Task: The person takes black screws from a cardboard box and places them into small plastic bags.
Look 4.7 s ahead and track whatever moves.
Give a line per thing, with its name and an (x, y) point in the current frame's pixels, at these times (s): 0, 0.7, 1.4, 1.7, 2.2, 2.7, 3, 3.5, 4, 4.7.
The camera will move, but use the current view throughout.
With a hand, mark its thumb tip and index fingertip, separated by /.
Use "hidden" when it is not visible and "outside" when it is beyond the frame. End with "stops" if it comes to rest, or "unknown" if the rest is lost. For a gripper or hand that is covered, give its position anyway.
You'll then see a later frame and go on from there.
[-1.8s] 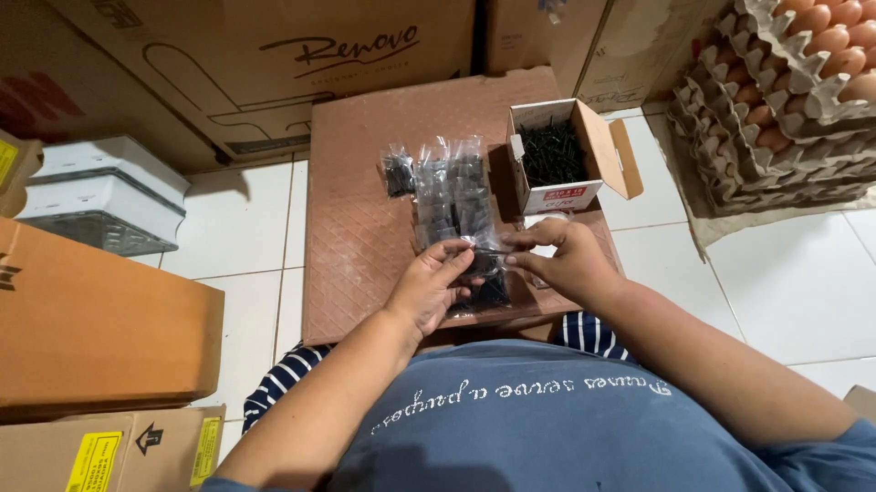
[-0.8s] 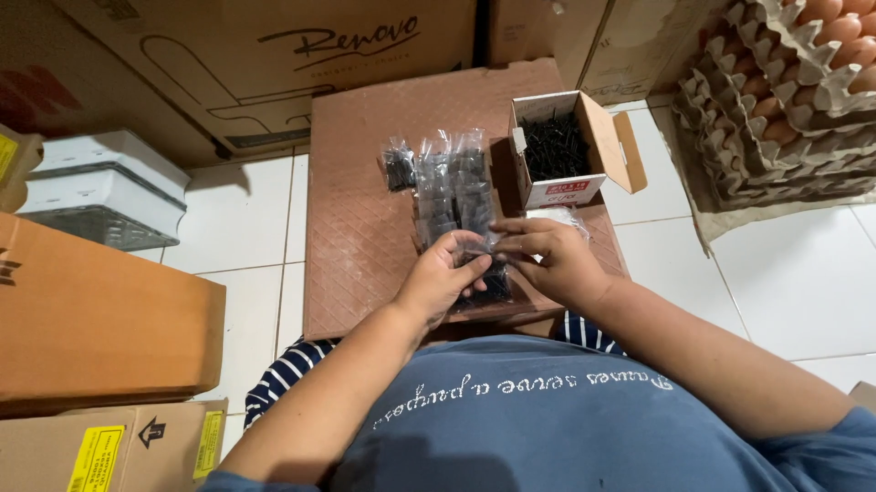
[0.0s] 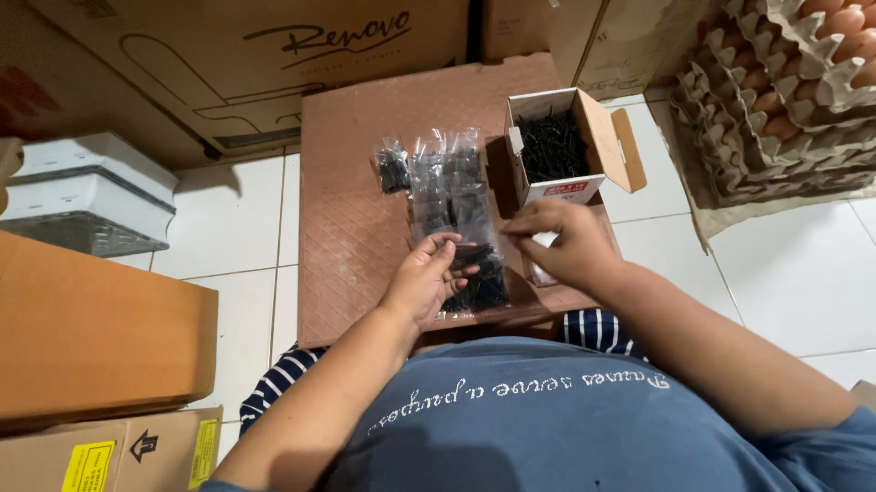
small clear plastic bag with black screws: (468, 251) (454, 249) (457, 248) (456, 249) (457, 249) (455, 248) (458, 248) (462, 254) (478, 268) (475, 269)
pinch of black screws: hidden hidden hidden hidden hidden (548, 143) (570, 162) (514, 222) (498, 260) (513, 256)
left hand: (451, 244)/(456, 239) (428, 243)/(433, 239) (429, 243)/(434, 239) (430, 244)/(435, 242) (429, 245)/(433, 242) (428, 244)/(433, 240) (432, 243)/(437, 239) (437, 247)/(443, 241) (462, 265)/(464, 255) (462, 261)/(462, 256)
right hand: (513, 243)/(504, 233) (541, 160)/(541, 141) (562, 157)/(555, 154) (556, 159)/(550, 157) (537, 163)/(532, 161) (549, 137)/(553, 126) (570, 149)/(574, 141) (524, 232)/(533, 217) (510, 269)/(511, 253) (510, 269)/(511, 245)

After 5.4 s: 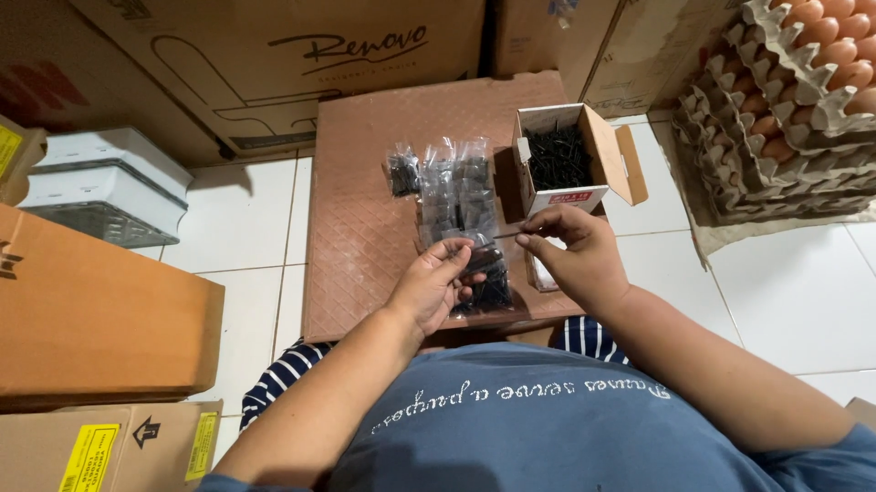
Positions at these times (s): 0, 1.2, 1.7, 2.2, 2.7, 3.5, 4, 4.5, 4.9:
small clear plastic bag with black screws: (479, 256) (480, 254) (471, 237) (467, 237) (468, 239) (464, 244) (477, 249) (486, 260) (486, 264)
pinch of black screws: (512, 235) (490, 245) hidden hidden hidden hidden hidden hidden hidden
pinch of black screws: hidden hidden hidden hidden hidden (557, 153) (528, 228) (505, 243) (501, 250)
left hand: (468, 247)/(469, 244) (472, 246)/(469, 240) (454, 235)/(455, 230) (445, 236)/(447, 231) (446, 238)/(447, 234) (443, 240)/(445, 235) (457, 248)/(458, 241) (473, 258)/(472, 248) (475, 258)/(476, 249)
right hand: (517, 239)/(529, 227) (496, 254)/(498, 237) (564, 161)/(563, 146) (550, 155)/(542, 153) (548, 144)/(554, 132) (562, 158)/(563, 148) (538, 217)/(542, 206) (512, 238)/(518, 234) (515, 254)/(516, 248)

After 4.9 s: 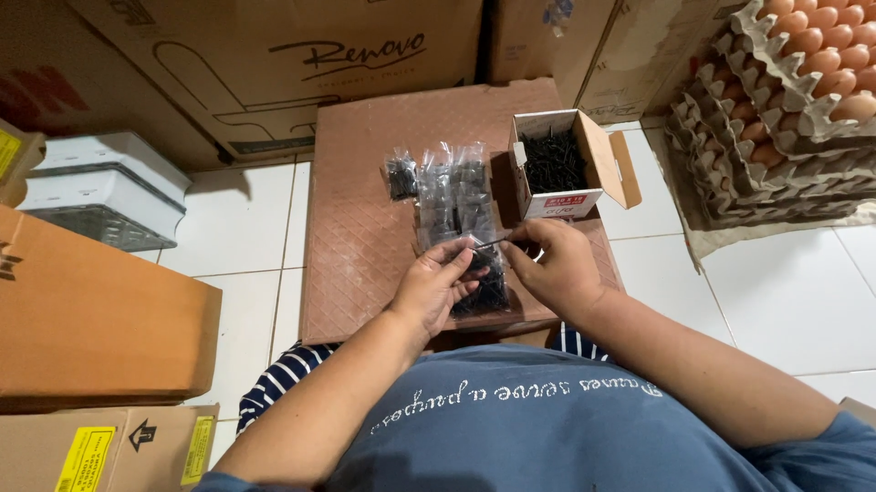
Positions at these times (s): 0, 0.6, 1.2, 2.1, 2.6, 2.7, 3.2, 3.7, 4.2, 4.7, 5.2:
small clear plastic bag with black screws: (480, 257) (482, 258) (472, 253) (482, 264) (483, 257) (483, 256) (478, 254) (460, 247) stops
pinch of black screws: (495, 242) (497, 243) (517, 234) (491, 249) (498, 247) (498, 248) hidden hidden hidden hidden hidden
left hand: (470, 251)/(471, 243) (472, 248)/(471, 244) (460, 241)/(463, 240) (481, 251)/(481, 243) (475, 254)/(476, 239) (476, 258)/(476, 242) (469, 250)/(469, 237) (451, 247)/(450, 235) stops
right hand: (508, 246)/(510, 239) (506, 250)/(507, 241) (526, 228)/(538, 217) (491, 248)/(499, 240) (506, 246)/(502, 233) (509, 253)/(503, 242) (506, 249)/(501, 237) (563, 169)/(562, 151) (553, 171)/(558, 166) (551, 175)/(555, 166) (537, 183)/(533, 177)

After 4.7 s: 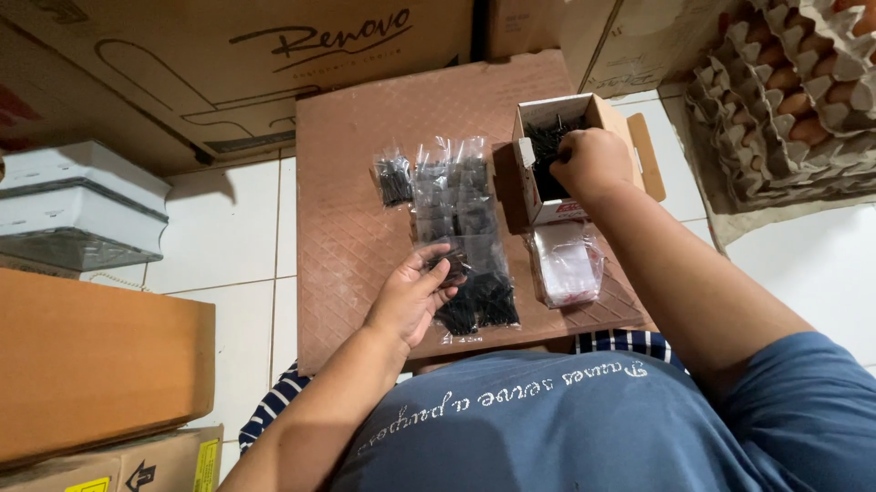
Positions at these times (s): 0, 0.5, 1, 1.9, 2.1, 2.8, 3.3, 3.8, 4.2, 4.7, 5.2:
small clear plastic bag with black screws: (456, 262) (454, 265) (452, 265) (451, 264) (453, 266) (460, 269) (484, 281) (484, 278) (467, 276) (462, 275) (483, 274)
pinch of black screws: hidden hidden hidden (553, 145) (586, 159) (527, 251) (497, 268) (497, 264) (537, 245) (549, 256) (500, 257)
left hand: (446, 263)/(445, 249) (445, 267)/(444, 252) (443, 266)/(442, 252) (441, 264)/(440, 249) (443, 266)/(442, 251) (450, 269)/(450, 253) (476, 273)/(479, 258) (483, 271)/(483, 259) (457, 265)/(462, 257) (455, 265)/(459, 255) (476, 267)/(480, 257)
right hand: (558, 167)/(562, 156) (543, 177)/(538, 170) (549, 176)/(541, 171) (559, 150)/(561, 142) (583, 144)/(581, 142) (534, 250)/(538, 230) (509, 263)/(517, 255) (503, 256)/(517, 250) (543, 261)/(525, 244) (543, 270)/(541, 254) (510, 250)/(524, 241)

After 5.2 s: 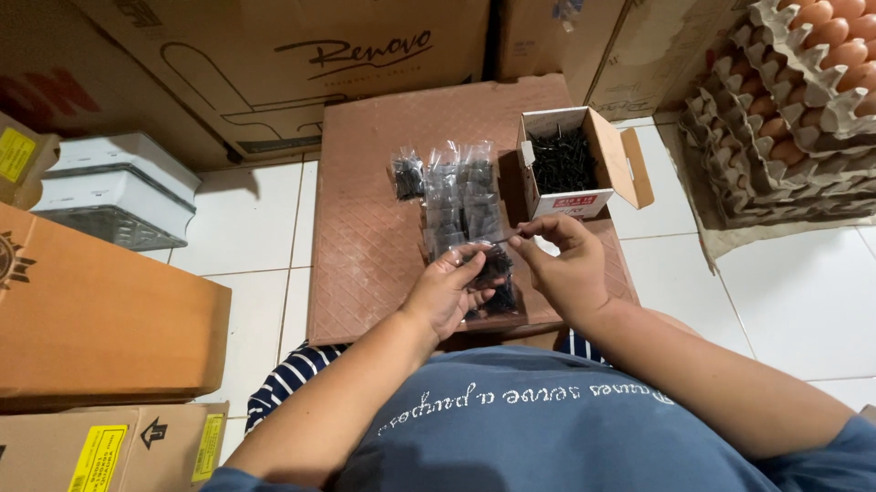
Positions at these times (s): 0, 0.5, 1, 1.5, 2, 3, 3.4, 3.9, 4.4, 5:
small clear plastic bag with black screws: (489, 261) (492, 260) (483, 255) (487, 250) (491, 256) (488, 263) (487, 262) (442, 232) (408, 209) (410, 201)
left hand: (483, 253)/(486, 246) (487, 255)/(489, 247) (471, 245)/(476, 232) (493, 275)/(480, 260) (488, 269)/(481, 253) (490, 266)/(488, 246) (491, 272)/(488, 248) (432, 239)/(433, 224) (398, 211)/(399, 200) (393, 200)/(380, 190)
right hand: (514, 234)/(526, 226) (502, 242)/(517, 235) (496, 258)/(500, 250) (496, 279)/(501, 226) (494, 283)/(500, 278) (492, 278)/(498, 275) (494, 272)/(493, 264) (519, 267)/(515, 235) (544, 265)/(539, 246) (579, 244)/(576, 238)

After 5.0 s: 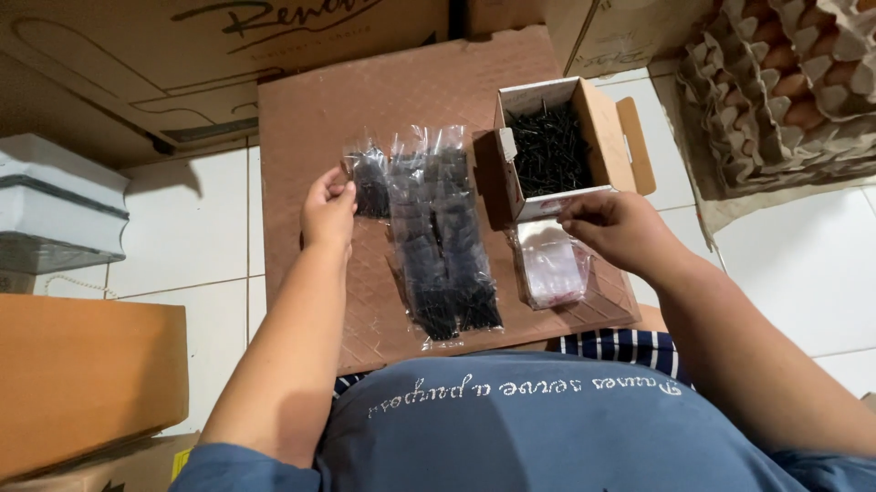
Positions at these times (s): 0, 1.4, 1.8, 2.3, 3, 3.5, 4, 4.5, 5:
small empty clear plastic bag: (550, 254) (541, 256) (485, 304) (469, 316) (472, 315) (467, 311) (463, 316) (465, 304) (461, 273)
left hand: (352, 184)/(337, 172) (463, 292)/(465, 264) (474, 292)/(483, 262) (468, 286)/(469, 293) (468, 307)/(471, 294) (492, 345)/(488, 282) (476, 337)/(492, 295) (471, 324)/(478, 278) (458, 307)/(461, 264)
right hand: (564, 230)/(560, 222) (543, 236)/(546, 217) (498, 290)/(486, 276) (494, 286)/(492, 271) (494, 298)/(486, 293) (481, 323)/(473, 315) (473, 332)/(460, 327) (479, 315)/(467, 302) (562, 169)/(555, 150)

